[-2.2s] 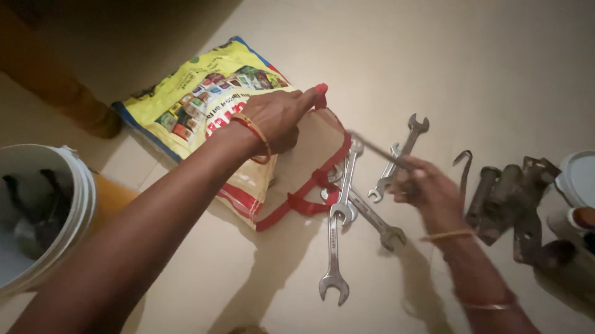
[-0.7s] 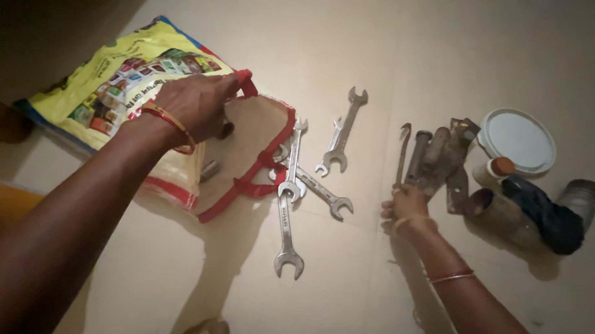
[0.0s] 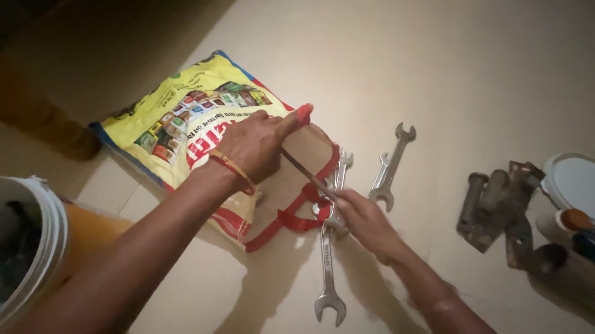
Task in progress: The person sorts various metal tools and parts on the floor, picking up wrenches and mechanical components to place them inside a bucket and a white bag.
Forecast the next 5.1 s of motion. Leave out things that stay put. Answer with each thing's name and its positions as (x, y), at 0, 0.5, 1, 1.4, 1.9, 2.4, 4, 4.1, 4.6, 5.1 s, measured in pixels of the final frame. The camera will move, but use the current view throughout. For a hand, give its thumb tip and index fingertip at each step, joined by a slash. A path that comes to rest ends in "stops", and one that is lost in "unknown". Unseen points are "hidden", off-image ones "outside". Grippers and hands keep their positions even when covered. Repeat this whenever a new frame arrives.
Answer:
yellow and white printed bag with red trim: (218, 148) (227, 134) (231, 138) (229, 132) (236, 155) (223, 143) (226, 154) (225, 156) (249, 146) (293, 165)
long dark bolt: (471, 199) (471, 199) (471, 199) (438, 185) (404, 190) (404, 190) (402, 203) (392, 202) hidden hidden
short metal cylinder: (494, 193) (494, 193) (497, 178) (456, 181) (446, 213) hidden hidden hidden hidden hidden
small dark nut: hidden hidden hidden hidden (474, 215) (474, 215) (474, 215) (474, 215) (474, 215) (584, 279)
left hand: (275, 144)/(309, 106) (284, 150)/(319, 108) (282, 142)/(312, 119) (280, 143)/(309, 121) (277, 141)/(303, 92) (292, 164)/(318, 109) (279, 148)/(314, 110) (278, 146)/(313, 110) (292, 160)/(319, 115) (365, 166)/(341, 165)
right hand: (339, 202)/(327, 193) (264, 166)/(262, 144) (450, 186)/(478, 170) (431, 198)/(440, 191) (449, 213)/(437, 208) (278, 181)/(269, 157) (410, 195)/(415, 194) (403, 196)/(406, 195) (271, 169)/(265, 167) (452, 217)/(456, 217)

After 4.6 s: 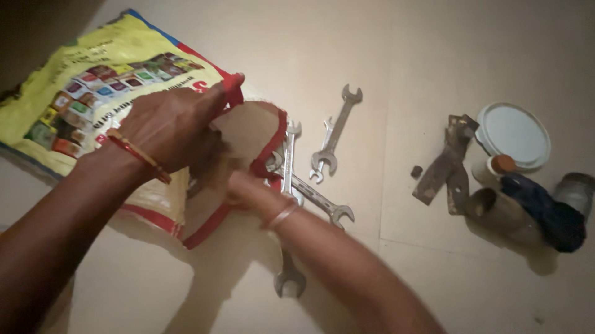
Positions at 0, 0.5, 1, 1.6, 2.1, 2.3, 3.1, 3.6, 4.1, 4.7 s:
yellow and white printed bag with red trim: (149, 121) (208, 138) (253, 146) (299, 154) (299, 154) (183, 131) (137, 140) (130, 147) (114, 134) (138, 145)
rusty hinged metal plates: (450, 162) (450, 162) (450, 162) (450, 162) (447, 160) (441, 156) (408, 180) (390, 207) (352, 164) (348, 174)
small dark nut: (416, 172) (513, 220) outside outside stops
left hand: (213, 133)/(235, 78) (296, 132)/(273, 134) (418, 191)/(420, 181) (400, 190)/(408, 185) (300, 169)/(314, 161) (266, 178)/(274, 159) (200, 123)/(180, 81) (134, 87)/(174, 69) (169, 122)/(193, 97) (151, 89)/(182, 74)
right hand: (208, 147)/(202, 146) (398, 177)/(402, 176) (594, 258)/outside (503, 195)/(507, 187) (416, 167)/(454, 162) (414, 157)/(451, 155) (390, 160)/(417, 132) (376, 177)/(407, 144) (384, 178)/(380, 192) (349, 208)/(374, 167)

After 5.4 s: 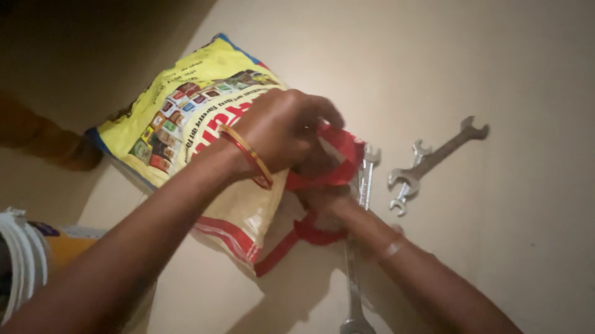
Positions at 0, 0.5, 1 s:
yellow and white printed bag with red trim: (223, 148) (241, 136) (312, 153)
left hand: (313, 142)/(335, 121) (343, 145)/(356, 131) (457, 185)/(481, 180)
right hand: (294, 187)/(299, 180) (300, 158)/(297, 129) (513, 220)/(525, 199)

